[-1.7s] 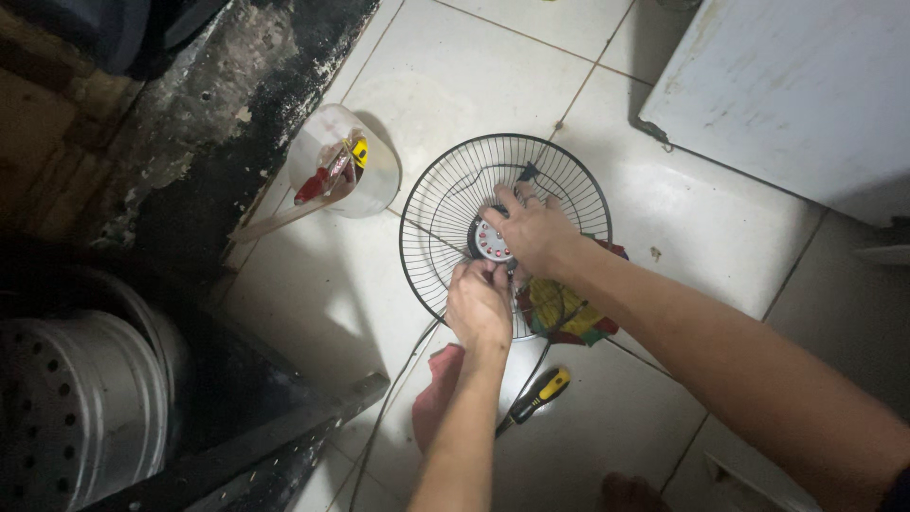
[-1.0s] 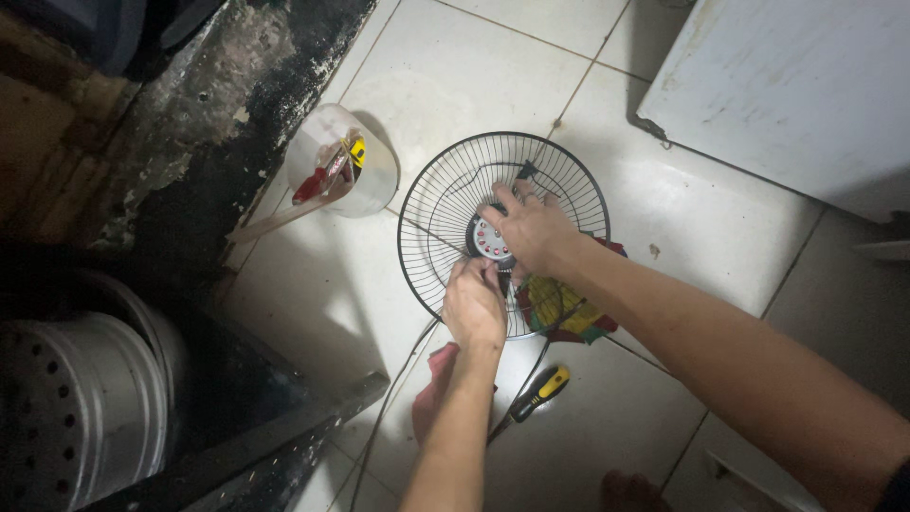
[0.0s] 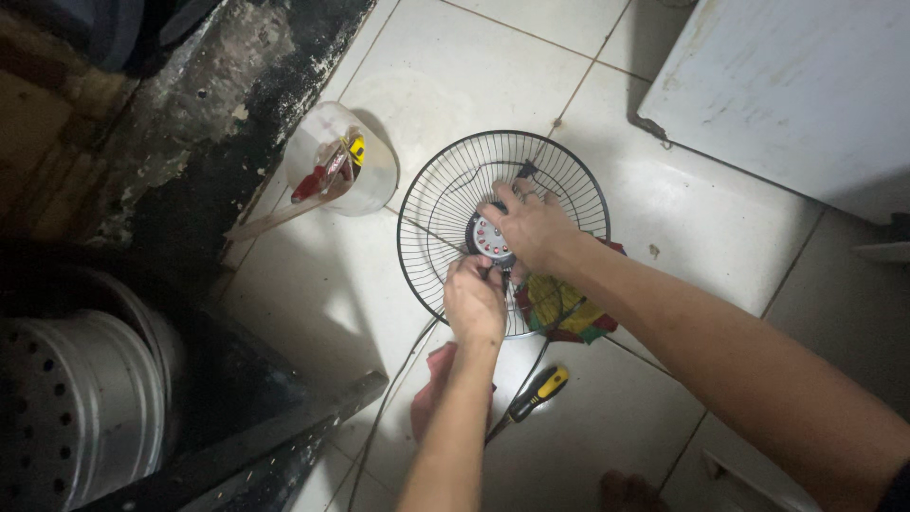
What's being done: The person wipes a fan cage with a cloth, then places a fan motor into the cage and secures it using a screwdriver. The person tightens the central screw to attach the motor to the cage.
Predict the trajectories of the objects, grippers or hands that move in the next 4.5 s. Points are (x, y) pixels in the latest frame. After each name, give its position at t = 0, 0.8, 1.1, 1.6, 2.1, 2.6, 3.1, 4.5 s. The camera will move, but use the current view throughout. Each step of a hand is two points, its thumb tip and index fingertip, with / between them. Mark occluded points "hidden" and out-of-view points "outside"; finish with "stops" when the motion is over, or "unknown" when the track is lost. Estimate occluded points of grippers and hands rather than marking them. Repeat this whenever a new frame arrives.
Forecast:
left hand: (493, 270)/(485, 264) (495, 270)/(489, 265) (488, 265)/(485, 263) (495, 268)/(492, 266) (496, 265)/(489, 264) (493, 274)/(486, 268) (490, 271)/(489, 266) (571, 407)/(580, 395)

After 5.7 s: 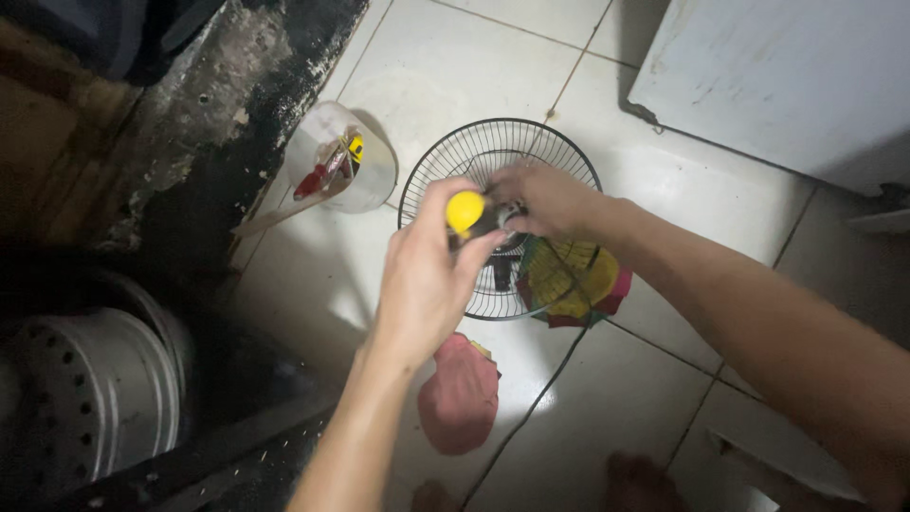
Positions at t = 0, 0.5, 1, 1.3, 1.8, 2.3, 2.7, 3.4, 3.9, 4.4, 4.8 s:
yellow and black screwdriver: (473, 215) (506, 210) (522, 211) (525, 213) (519, 211) (513, 213) (510, 221) (492, 232) (457, 226) (438, 223) (437, 226)
left hand: (501, 236)/(470, 186) (521, 228)/(502, 181) (536, 231)/(523, 182) (535, 231)/(524, 182) (530, 230)/(516, 181) (529, 231)/(513, 185) (525, 241)/(510, 194) (511, 249)/(491, 201) (482, 244)/(452, 200) (464, 238)/(432, 197) (464, 244)/(433, 202)
right hand: (505, 234)/(478, 206) (506, 244)/(507, 225) (504, 247)/(506, 222) (499, 253)/(504, 223) (502, 243)/(508, 219) (494, 244)/(496, 227) (490, 246)/(494, 229) (504, 254)/(493, 234) (509, 244)/(499, 236) (516, 256)/(493, 252) (516, 254)/(510, 249)

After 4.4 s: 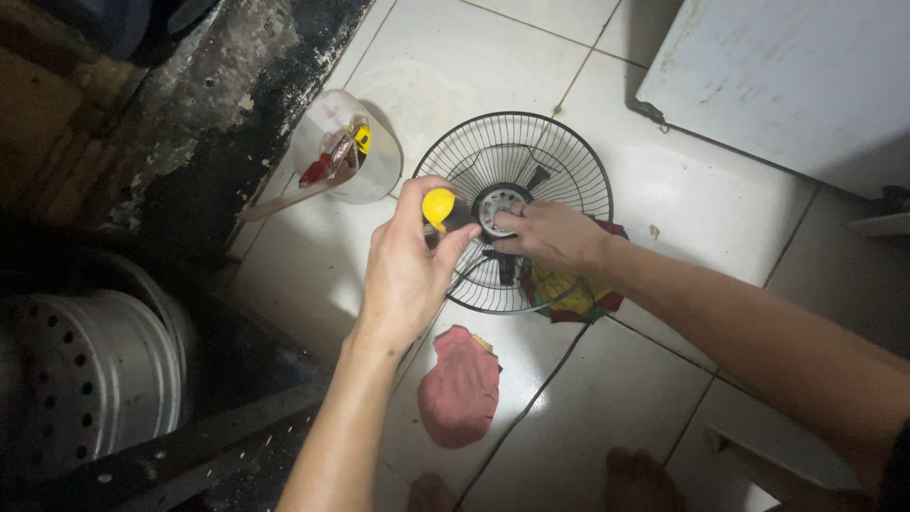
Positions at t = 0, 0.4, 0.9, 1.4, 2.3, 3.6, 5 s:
yellow and black screwdriver: (449, 212) (448, 215) (441, 215) (438, 218) (447, 210) (482, 214) (401, 253)
left hand: (475, 228)/(444, 185) (476, 233)/(445, 190) (469, 228)/(436, 196) (465, 228)/(428, 197) (476, 220)/(439, 188) (507, 227)/(474, 190) (409, 247)/(380, 236)
right hand: (520, 250)/(498, 246) (520, 249)/(515, 243) (521, 252)/(516, 243) (525, 250)/(515, 242) (515, 243)/(508, 234) (519, 224)/(507, 211) (502, 254)/(505, 227)

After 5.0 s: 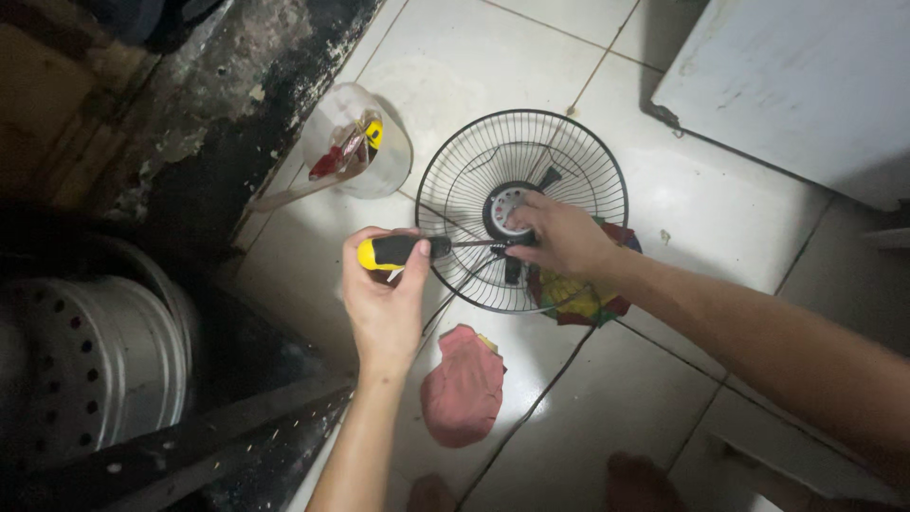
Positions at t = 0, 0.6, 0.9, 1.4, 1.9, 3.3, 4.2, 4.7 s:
yellow and black screwdriver: (415, 250) (417, 237) (441, 264) (442, 265) (432, 261) (434, 260) (406, 247) (383, 242)
left hand: (424, 245)/(394, 233) (443, 235)/(409, 215) (471, 266)/(437, 233) (468, 270)/(436, 244) (459, 263)/(426, 238) (454, 259)/(420, 239) (420, 242)/(387, 230) (389, 234)/(361, 227)
right hand: (513, 255)/(516, 228) (521, 242)/(512, 231) (517, 255)/(514, 245) (537, 249)/(508, 236) (525, 247)/(523, 238) (522, 255)/(519, 242) (514, 242)/(515, 231) (506, 240)/(509, 231)

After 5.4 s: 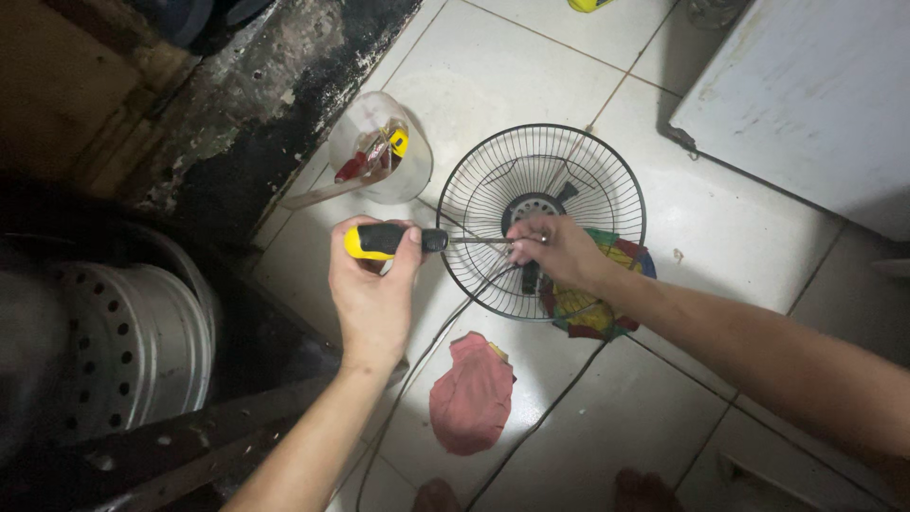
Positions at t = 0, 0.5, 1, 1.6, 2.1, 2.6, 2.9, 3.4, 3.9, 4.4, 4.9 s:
yellow and black screwdriver: (407, 242) (403, 238) (409, 235) (437, 227) (459, 231) (480, 226) (475, 231) (473, 234) (484, 237) (487, 235) (491, 234)
left hand: (413, 234)/(385, 226) (410, 229)/(382, 221) (418, 229)/(389, 218) (458, 228)/(426, 205) (489, 238)/(458, 209) (507, 234)/(476, 204) (504, 241)/(475, 212) (501, 241)/(470, 210) (514, 245)/(485, 212) (515, 244)/(486, 214) (521, 242)/(490, 208)
right hand: (519, 244)/(512, 238) (518, 248)/(509, 243) (520, 247)/(513, 247) (518, 256)/(510, 253) (529, 245)/(507, 235) (528, 253)/(500, 223) (540, 232)/(519, 206) (556, 279)/(511, 209) stops

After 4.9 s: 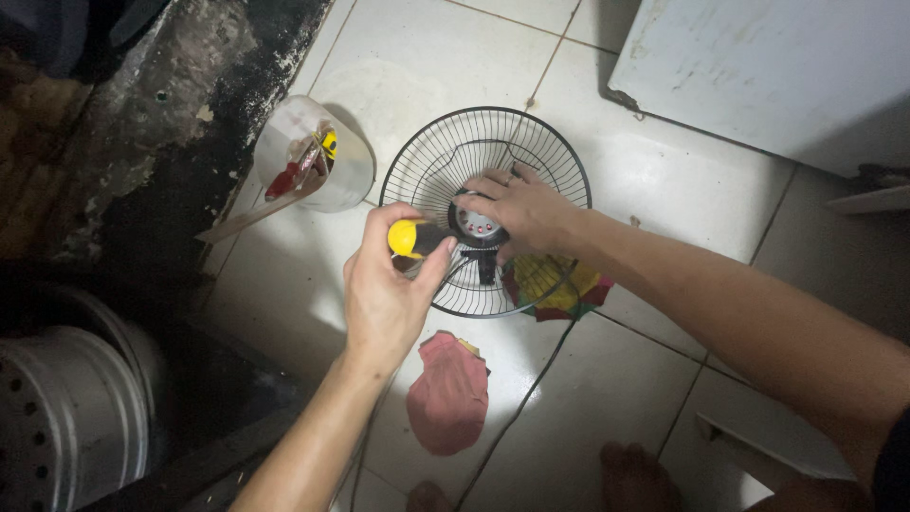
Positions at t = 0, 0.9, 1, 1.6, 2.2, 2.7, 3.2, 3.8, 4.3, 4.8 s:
yellow and black screwdriver: (421, 239) (430, 218) (433, 214) (437, 208) (430, 208) (433, 201) (454, 196) (463, 186) (456, 191) hidden
left hand: (453, 242)/(415, 212) (446, 211)/(442, 188) (444, 205)/(442, 180) (444, 215)/(430, 178) (427, 216)/(450, 176) (445, 209)/(424, 177) (469, 224)/(430, 166) (472, 206)/(437, 180) (485, 219)/(434, 179) (462, 211)/(447, 188)
right hand: (506, 265)/(458, 203) (504, 264)/(463, 205) (507, 265)/(465, 204) (505, 265)/(464, 202) (504, 264)/(456, 180) (471, 243)/(465, 217) (463, 244)/(466, 214) (462, 239)/(464, 214) (463, 239)/(462, 214) (488, 236)/(467, 208)

